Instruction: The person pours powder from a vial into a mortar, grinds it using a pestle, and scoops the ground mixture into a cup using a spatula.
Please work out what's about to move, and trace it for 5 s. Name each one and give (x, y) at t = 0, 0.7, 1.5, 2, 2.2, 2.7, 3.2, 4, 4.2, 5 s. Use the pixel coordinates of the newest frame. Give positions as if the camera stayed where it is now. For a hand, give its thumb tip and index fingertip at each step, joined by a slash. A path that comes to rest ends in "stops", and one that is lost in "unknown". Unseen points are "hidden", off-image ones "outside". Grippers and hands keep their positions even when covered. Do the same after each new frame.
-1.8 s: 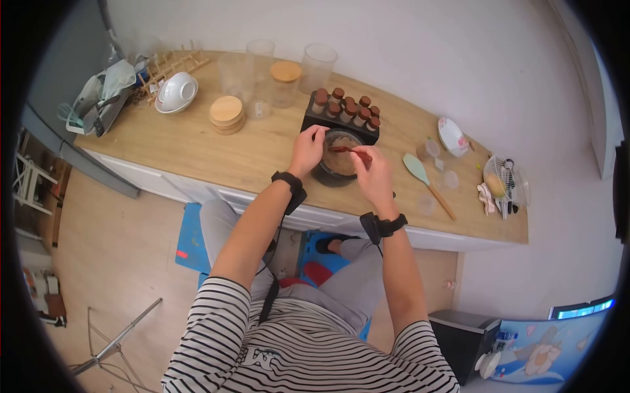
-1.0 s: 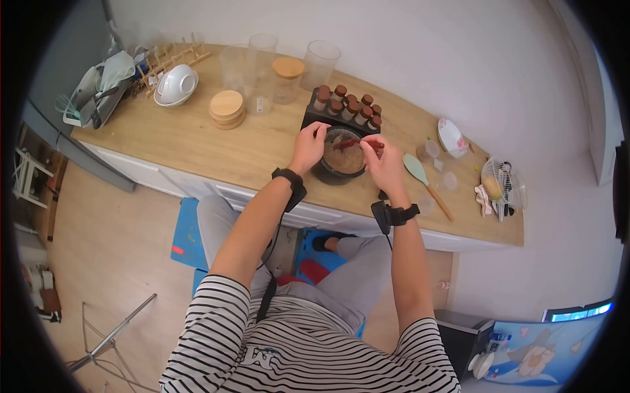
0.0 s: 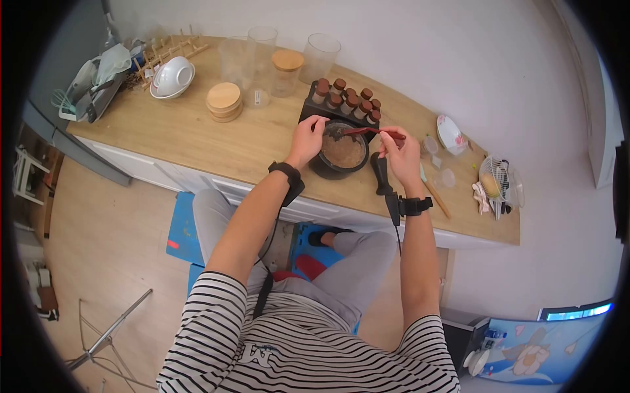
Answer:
red silicone spatula: (370, 131) (365, 138) (357, 130) (366, 137) (366, 134) (363, 137) (369, 138) (377, 134) (378, 132) (357, 156)
right hand: (383, 134)/(380, 133) (370, 134)/(372, 133) (358, 130)/(362, 129) (366, 127)/(375, 129) (361, 123)/(371, 125) (364, 125)/(371, 128) (372, 126)/(378, 129) (388, 127)/(384, 130) (390, 130)/(384, 130) (357, 154)/(363, 154)

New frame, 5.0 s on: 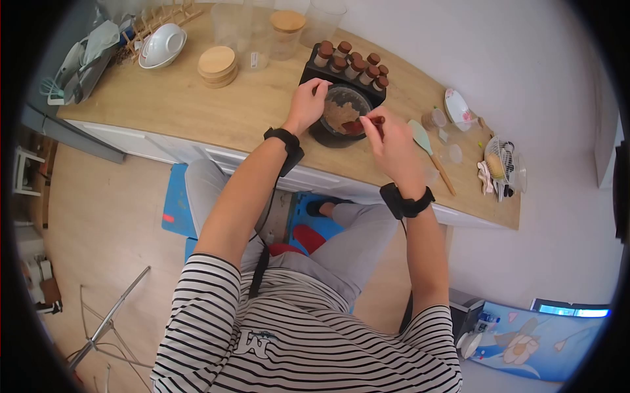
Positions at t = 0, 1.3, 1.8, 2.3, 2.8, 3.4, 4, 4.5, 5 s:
red silicone spatula: (363, 124) (359, 95) (367, 92) (376, 94) (361, 106) (370, 110) stops
right hand: (363, 121)/(370, 122) (359, 79)/(357, 94) (380, 76)/(372, 88) (394, 78)/(382, 89) (377, 86)/(371, 103) (380, 92)/(375, 110) (374, 92)/(375, 116) (371, 95)/(376, 111) (374, 95)/(379, 109)

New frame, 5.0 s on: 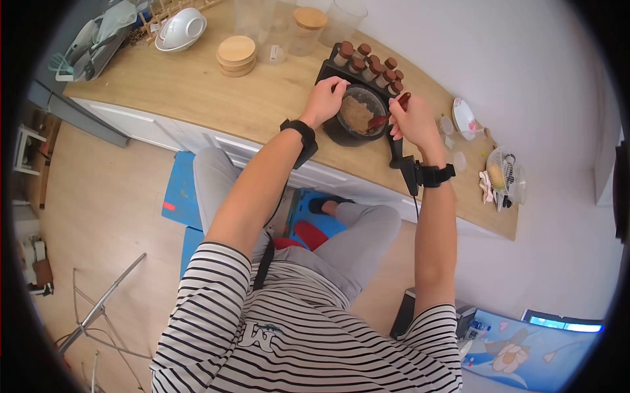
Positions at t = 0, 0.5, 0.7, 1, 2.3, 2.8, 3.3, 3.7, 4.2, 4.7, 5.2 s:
red silicone spatula: (389, 113) (390, 114) (396, 108) (387, 99) (381, 104) (377, 113) (392, 107) (396, 115) (396, 123) (390, 133) (396, 137)
right hand: (392, 99)/(395, 112) (396, 101)/(397, 110) (397, 101)/(399, 105) (387, 101)/(387, 97) (380, 114)/(377, 106) (379, 122)/(376, 114) (392, 115)/(387, 110) (397, 122)/(395, 114) (389, 137)/(392, 126) (385, 157)/(393, 145) (387, 158)/(392, 149)

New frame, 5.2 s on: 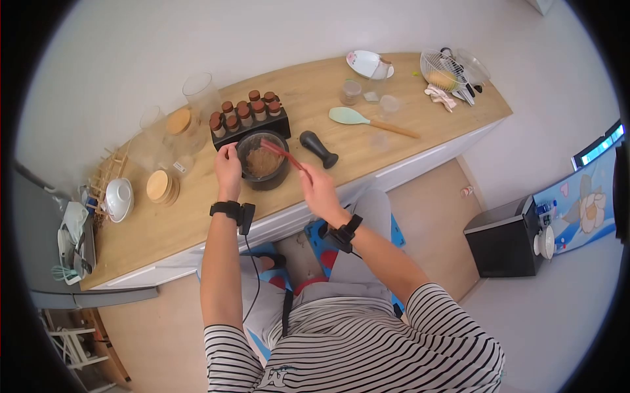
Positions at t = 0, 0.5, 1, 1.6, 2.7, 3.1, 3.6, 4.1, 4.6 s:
red silicone spatula: (286, 155) (327, 141) (323, 145) (317, 150) stops
glass spice vial: (247, 121) (247, 121) (243, 115) (238, 107) (254, 145) (251, 148) (252, 146) (249, 139) (238, 140)
brown vial cap: (243, 112) (243, 112) (243, 101) (243, 86) (263, 128) (256, 138) (260, 138) (260, 126) (286, 115)
left hand: (231, 145)/(238, 145) (231, 146)/(236, 144) (232, 145)/(237, 144) (237, 141)/(225, 137) (252, 146)/(246, 148) (250, 148)/(245, 151) (251, 147)/(245, 149) (255, 139)/(248, 142) (247, 145)/(239, 142)
right hand: (304, 171)/(303, 160) (347, 149)/(349, 145) (240, 120)/(240, 110) (243, 91)/(238, 80) (254, 136)/(253, 120) (251, 136)/(252, 131) (251, 146)/(248, 136) (256, 132)/(252, 124) (278, 128)/(278, 114)

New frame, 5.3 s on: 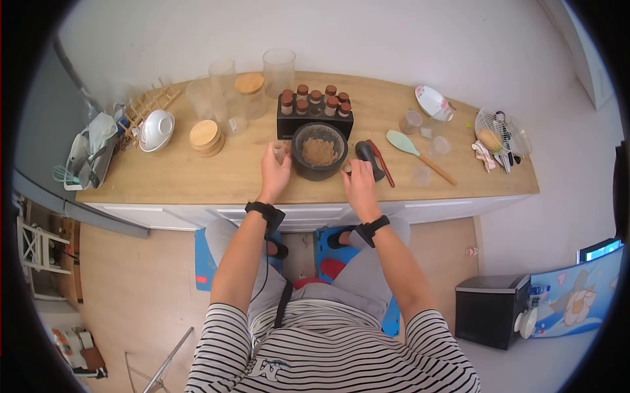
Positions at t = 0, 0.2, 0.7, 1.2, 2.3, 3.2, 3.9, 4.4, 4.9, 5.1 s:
small clear plastic cup: (421, 177) (421, 177) (418, 174) (426, 168) (290, 132) (284, 128) (286, 132) stops
left hand: (288, 153)/(284, 147) (288, 156)/(282, 146) (290, 164)/(286, 142) (288, 165)/(273, 133) (302, 146)/(292, 97) (290, 137)/(293, 118) (257, 122)/(278, 122) (270, 122)/(293, 117) (267, 121)/(292, 130) (267, 120)/(292, 130)
right hand: (345, 173)/(350, 165) (346, 174)/(349, 166) (410, 170)/(421, 157) (418, 170)/(433, 162) (303, 119)/(301, 107) (297, 141)/(293, 103) (289, 143)/(299, 109) (285, 157)/(284, 118) (344, 129)/(350, 117) (394, 149)/(396, 146)

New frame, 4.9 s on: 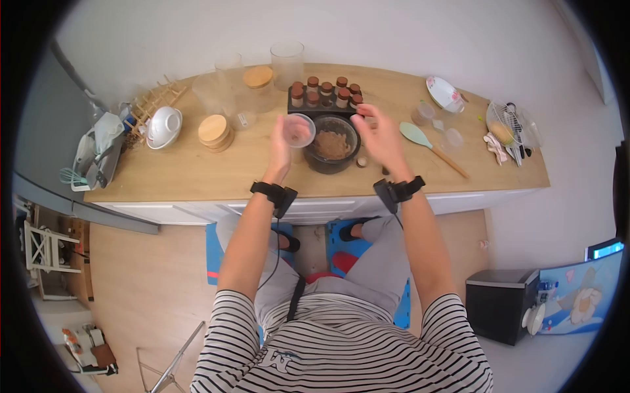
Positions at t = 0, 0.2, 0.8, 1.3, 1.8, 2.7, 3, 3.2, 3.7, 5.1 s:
red silicone spatula: (387, 153) (387, 153) (391, 150) (333, 142) (347, 138) (334, 119) (318, 119) (312, 120) (294, 137) (308, 138)
right hand: (356, 122)/(363, 109) (406, 141)/(409, 138) (404, 161)/(406, 159) (364, 124)/(369, 123) (365, 115)/(363, 127) (382, 92)/(375, 105) (358, 89)/(352, 100) (352, 93)/(348, 101) (327, 124)/(329, 124) (318, 127)/(325, 125)

